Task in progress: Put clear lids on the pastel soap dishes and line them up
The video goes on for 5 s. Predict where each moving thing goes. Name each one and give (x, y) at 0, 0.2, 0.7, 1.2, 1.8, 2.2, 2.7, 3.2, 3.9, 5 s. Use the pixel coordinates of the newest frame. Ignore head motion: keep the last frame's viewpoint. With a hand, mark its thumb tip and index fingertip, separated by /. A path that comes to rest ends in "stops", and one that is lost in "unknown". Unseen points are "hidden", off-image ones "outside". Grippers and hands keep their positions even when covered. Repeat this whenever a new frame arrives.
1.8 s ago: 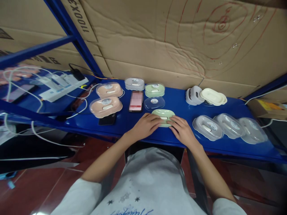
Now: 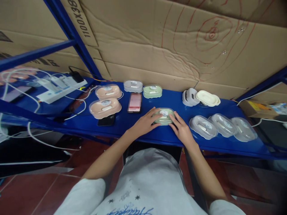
green soap dish: (164, 116) (165, 109) (171, 94) stops
clear lid: (164, 114) (165, 108) (171, 93) stops
lavender soap dish: (189, 99) (189, 99) (188, 96) (182, 104) (161, 123) (156, 122) (157, 124) (152, 118) (158, 121) (153, 126)
lavender soap dish: (192, 96) (192, 96) (192, 93) (185, 100) (165, 113) (157, 114) (165, 106) (148, 104) stops
cream soap dish tray: (206, 97) (206, 97) (206, 97) (206, 97) (206, 97) (206, 97) (206, 97) (171, 109) (148, 129) hidden
clear lid: hidden hidden hidden hidden hidden hidden (201, 101) (201, 101) (201, 101) (187, 101)
left hand: (159, 125)/(162, 117) (161, 115)/(164, 108) (165, 106)/(168, 103) (169, 110)/(173, 107) (157, 128)/(159, 119) (152, 128)/(156, 118) (153, 132)/(154, 129) (150, 126)/(150, 123) (154, 131)/(157, 127) (149, 134)/(150, 129)
right hand: (170, 125)/(169, 114) (170, 123)/(172, 110) (182, 101)/(187, 94) (179, 109)/(179, 105) (170, 123)/(164, 115) (163, 128)/(156, 122) (178, 112)/(175, 105) (171, 120)/(170, 114) (163, 136)/(162, 123) (185, 110)/(189, 99)

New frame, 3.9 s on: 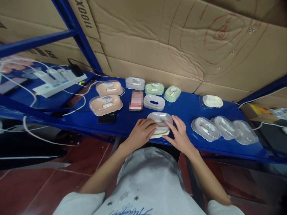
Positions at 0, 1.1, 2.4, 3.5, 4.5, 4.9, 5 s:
lavender soap dish: (160, 121) (156, 125) (156, 127) (158, 104) stops
lavender soap dish: (154, 102) (154, 102) (154, 102) (163, 120) (162, 120) (161, 122) (160, 121)
cream soap dish tray: (213, 101) (213, 101) (213, 101) (211, 101) (164, 132) hidden hidden
clear lid: (205, 103) (190, 102) (156, 124) (158, 101) stops
left hand: (156, 131)/(159, 127) (150, 133)/(152, 128) (149, 134)/(149, 120) (159, 131)/(163, 125) (164, 135)/(166, 126) (159, 134)/(165, 128) (158, 133)/(163, 128)
right hand: (165, 136)/(164, 123) (188, 111)/(192, 100) (166, 120)/(158, 111) (204, 103)/(206, 100) (169, 132)/(164, 124) (168, 132)/(161, 126) (171, 127)/(164, 121)

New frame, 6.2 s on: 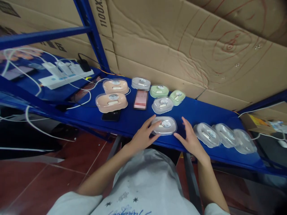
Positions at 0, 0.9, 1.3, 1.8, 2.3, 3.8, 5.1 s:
lavender soap dish: (162, 106) (162, 106) (162, 106) (163, 105) (163, 101) (166, 101) (170, 102)
lavender soap dish: (164, 126) (163, 125) (167, 126) (184, 113) (184, 113) (182, 112) (188, 103)
cream soap dish tray: hidden hidden hidden hidden hidden (168, 109) (183, 110)
clear lid: (163, 103) (163, 103) (163, 103) (164, 103) (164, 99) hidden (167, 93)
clear lid: (165, 124) (164, 123) (167, 124) (184, 110) (184, 110) (185, 108) (192, 116)
lavender soap dish: (208, 135) (208, 135) (208, 135) (204, 133) (198, 112) (204, 103) (204, 103)
clear lid: (209, 133) (209, 133) (209, 133) (205, 131) (199, 110) (217, 107) (217, 107)
left hand: (159, 135)/(162, 122) (157, 134)/(158, 123) (158, 133)/(161, 123) (160, 116)/(162, 105) (160, 104)/(160, 99) (164, 104)/(163, 105) (171, 113)/(176, 115)
right hand: (175, 133)/(179, 119) (170, 134)/(169, 122) (172, 137)/(173, 125) (198, 130)/(201, 119) (193, 109)/(194, 103) (179, 116)/(175, 111) (194, 105)/(191, 101)

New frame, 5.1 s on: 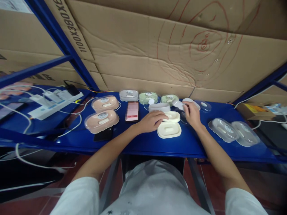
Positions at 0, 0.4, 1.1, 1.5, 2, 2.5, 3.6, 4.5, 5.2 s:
lavender soap dish: (159, 108) (159, 108) (156, 108) (153, 109) (158, 109) (164, 108) (158, 105) (157, 109) (157, 109)
lavender soap dish: (179, 105) (176, 107) (172, 108) (169, 110) (172, 109) hidden (163, 115) stops
cream soap dish tray: (171, 116) (170, 121) (164, 125) stops
left hand: (162, 120)/(168, 121) (164, 123)/(167, 123) (152, 109)/(151, 98) (156, 109)/(152, 99) (163, 122)/(166, 112) (162, 116)/(160, 111) (154, 108)/(154, 106) (146, 98)/(146, 95) (149, 104)/(150, 102)
right hand: (185, 107)/(182, 103) (188, 107)/(189, 105) (177, 110)/(178, 103) (175, 102)/(171, 97) (173, 100)/(173, 95) (171, 102)/(169, 96) (170, 104)/(168, 102) (169, 96)/(166, 97) (187, 90)/(184, 90)

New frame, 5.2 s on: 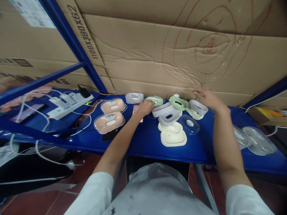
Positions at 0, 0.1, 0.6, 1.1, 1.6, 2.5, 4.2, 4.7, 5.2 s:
green soap dish: (155, 101) (155, 102) (156, 102) (156, 103) (152, 110) stops
clear lid: (155, 99) (155, 100) (156, 100) (158, 100) (160, 96) (173, 98) stops
lavender soap dish: (241, 138) (241, 138) (223, 131) (204, 127) (209, 128) stops
clear lid: (241, 136) (237, 134) (224, 129) (207, 120) (183, 103) (182, 108) (191, 112) stops
lavender soap dish: (135, 98) (135, 98) (135, 98) (135, 98) (135, 98) (144, 96) (154, 96) (157, 92) (161, 100)
clear lid: (135, 96) (135, 96) (135, 96) (135, 96) (135, 96) (141, 92) hidden hidden hidden
left hand: (154, 107)/(155, 105) (154, 107)/(156, 105) (155, 104)/(157, 103) (158, 106)/(160, 104) (148, 101)/(156, 95) (145, 97)/(141, 90) (154, 97)/(152, 94) (149, 99)/(149, 95) (156, 99)/(153, 95)
right hand: (193, 93)/(190, 93) (203, 99)/(199, 97) (220, 135)/(226, 122) (206, 122)/(207, 114) (186, 103)/(184, 97) (182, 107)/(179, 102) (154, 95)/(159, 97) (162, 91)/(160, 91) (207, 100)/(206, 94)

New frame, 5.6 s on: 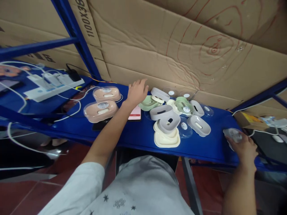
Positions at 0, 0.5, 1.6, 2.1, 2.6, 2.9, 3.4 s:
lavender soap dish: (233, 137) (177, 92) (174, 91) (174, 91) (177, 92) (177, 92) hidden
peach soap dish: (101, 111) (101, 111) (101, 111) (106, 109) (112, 110) (116, 102) (172, 87)
clear lid: (101, 107) (101, 107) (101, 107) (105, 105) (111, 107) (110, 98) (142, 78)
left hand: (147, 87)/(147, 80) (166, 96)/(162, 81) (156, 91)/(151, 85) (113, 109)/(104, 98) (118, 111)/(111, 102) (114, 98)/(112, 93) (139, 74)/(137, 76)
right hand: (227, 135)/(237, 130) (176, 99)/(178, 87) (177, 93)/(174, 90) (171, 95)/(169, 91) (165, 97)/(161, 94) (154, 102)/(150, 92) (166, 92)/(175, 72)

